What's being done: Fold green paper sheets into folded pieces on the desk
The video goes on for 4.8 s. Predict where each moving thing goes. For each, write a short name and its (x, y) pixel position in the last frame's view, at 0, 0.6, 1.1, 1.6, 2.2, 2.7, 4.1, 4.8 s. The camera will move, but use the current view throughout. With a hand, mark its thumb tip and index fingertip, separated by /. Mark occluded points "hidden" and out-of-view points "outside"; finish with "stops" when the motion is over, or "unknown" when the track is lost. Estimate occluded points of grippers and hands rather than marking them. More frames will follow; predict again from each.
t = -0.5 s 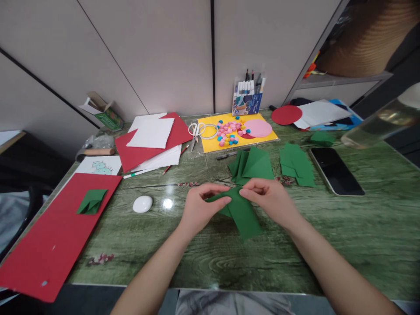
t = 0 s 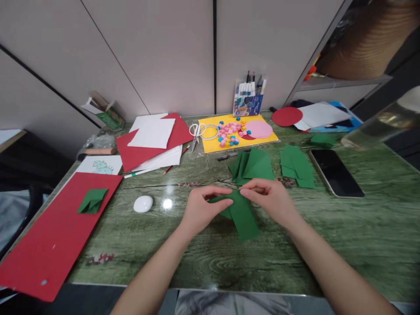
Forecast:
green paper sheet: (239, 212) (236, 209) (235, 204) (233, 200) (230, 195) (228, 192) (234, 192) (232, 207)
left hand: (231, 201)/(232, 193) (229, 197)/(228, 190) (226, 194)/(225, 186) (222, 189)/(219, 181) (218, 185)/(215, 178) (215, 183)/(211, 175) (228, 195)/(225, 188) (227, 192)/(226, 195)
right hand: (241, 192)/(240, 193) (239, 197)/(245, 204) (238, 196)/(246, 205) (240, 195)/(250, 207) (243, 193)/(261, 204) (242, 197)/(249, 211) (249, 183)/(247, 184) (240, 187)/(241, 191)

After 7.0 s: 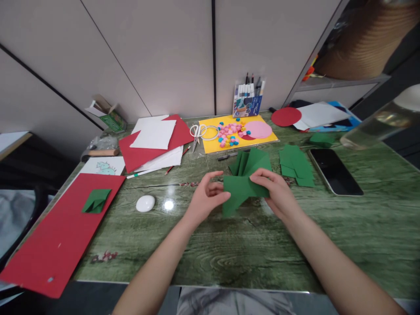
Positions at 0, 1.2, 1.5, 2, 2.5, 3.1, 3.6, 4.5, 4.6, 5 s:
green paper sheet: (239, 191) (238, 205) (239, 208) (238, 203) (236, 200) (233, 196) (230, 192) (225, 185) (224, 185) (222, 182)
left hand: (230, 192)/(224, 175) (229, 195)/(229, 189) (230, 197)/(229, 190) (227, 192)/(225, 186) (224, 191)/(222, 184) (220, 186)/(219, 181) (217, 184)/(215, 179) (211, 179)/(208, 174) (210, 179)/(208, 174) (208, 177)/(205, 173)
right hand: (250, 177)/(254, 181) (240, 189)/(244, 193) (241, 184)/(247, 194) (238, 186)/(248, 195) (236, 189)/(249, 198) (237, 191)/(246, 198) (237, 193)/(247, 201) (239, 192)/(244, 206) (239, 190)/(248, 205) (246, 183)/(243, 206)

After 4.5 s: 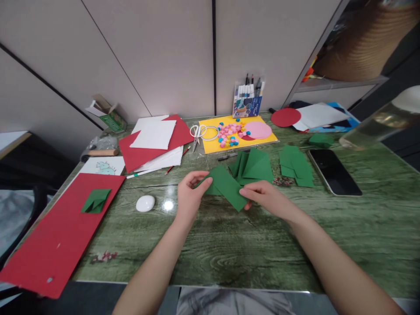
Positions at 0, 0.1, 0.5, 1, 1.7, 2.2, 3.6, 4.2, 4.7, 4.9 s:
green paper sheet: (225, 185) (224, 185) (223, 182) (220, 182) (220, 181) (220, 180) (220, 178) (220, 179) (231, 191) (230, 199)
left hand: (211, 179)/(208, 174) (211, 179)/(208, 174) (208, 177)/(205, 173) (206, 177)/(202, 171) (206, 176)/(201, 171) (205, 175)/(201, 171) (211, 179)/(208, 173) (212, 181)/(210, 176) (222, 191)/(219, 186) (225, 196)/(226, 197)
right hand: (239, 192)/(244, 206) (239, 190)/(248, 205) (246, 183)/(243, 206) (243, 188)/(247, 203) (245, 190)/(244, 208) (245, 189)/(241, 208) (239, 193)/(242, 204) (242, 189)/(240, 203) (245, 188)/(258, 203) (245, 192)/(254, 208)

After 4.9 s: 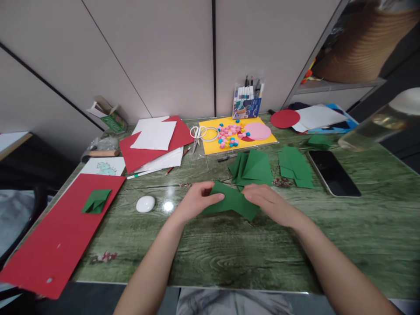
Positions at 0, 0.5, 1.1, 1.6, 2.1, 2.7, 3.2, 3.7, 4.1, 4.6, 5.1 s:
green paper sheet: (230, 199) (233, 186) (231, 177) (232, 177) (233, 175) (235, 178) (231, 178) (237, 186) (231, 197) (239, 203) (237, 218)
left hand: (225, 196)/(226, 197) (200, 172)/(194, 163) (233, 198)/(229, 194) (236, 200)/(229, 192) (235, 200)/(229, 192) (235, 204)/(230, 195) (227, 202)/(225, 189) (223, 196)/(221, 180) (225, 193)/(223, 185) (220, 189)/(214, 182) (228, 200)/(235, 198)
right hand: (245, 193)/(254, 208) (244, 185)/(259, 199) (242, 180)/(245, 196) (234, 190)/(242, 198) (243, 186)/(255, 192) (258, 174)/(267, 181) (253, 184)/(250, 174) (251, 185)/(247, 185) (238, 195)/(234, 195) (248, 180)/(248, 183) (237, 195)/(234, 198)

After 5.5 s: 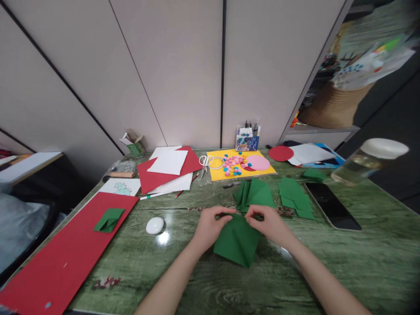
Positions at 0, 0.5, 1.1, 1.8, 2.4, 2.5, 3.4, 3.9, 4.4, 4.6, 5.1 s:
green paper sheet: (237, 240) (235, 232) (241, 237) (244, 244) (250, 232) (246, 236) (238, 236) (241, 235) (242, 248) (243, 244) (248, 228)
left hand: (231, 217)/(236, 212) (226, 211)/(229, 204) (231, 218)/(235, 213) (232, 220)/(236, 222) (220, 204)/(223, 202) (233, 216)/(232, 207) (231, 217)/(236, 214) (231, 218)/(234, 213) (235, 224)/(239, 226) (232, 224)/(236, 225) (221, 207)/(221, 209)
right hand: (248, 219)/(249, 223) (257, 214)/(257, 219) (244, 218)/(242, 219) (243, 217)/(245, 224) (253, 209)/(256, 218) (247, 212)/(250, 220) (252, 216)/(252, 220) (250, 210)/(248, 210) (241, 224)/(240, 227) (242, 221)/(243, 225) (254, 211)/(254, 216)

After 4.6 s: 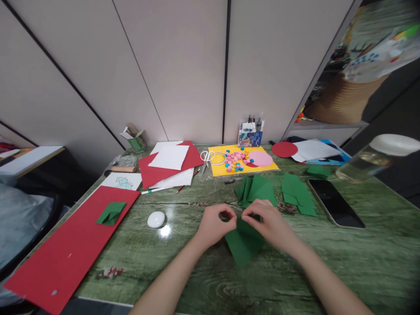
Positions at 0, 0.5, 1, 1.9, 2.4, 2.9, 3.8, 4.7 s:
green paper sheet: (244, 240) (249, 224) (243, 241) (241, 235) (243, 238) (246, 238) (245, 234) (239, 231)
left hand: (234, 220)/(238, 221) (222, 202)/(223, 205) (238, 223)/(242, 210) (237, 218)/(239, 208) (238, 220)/(240, 214) (233, 218)/(236, 219) (237, 215)/(238, 215) (231, 210)/(233, 213)
right hand: (244, 217)/(245, 221) (256, 207)/(256, 212) (244, 216)/(242, 219) (259, 213)/(258, 218) (246, 215)/(245, 217) (245, 217)/(247, 221) (247, 214)/(245, 214) (261, 214)/(261, 217)

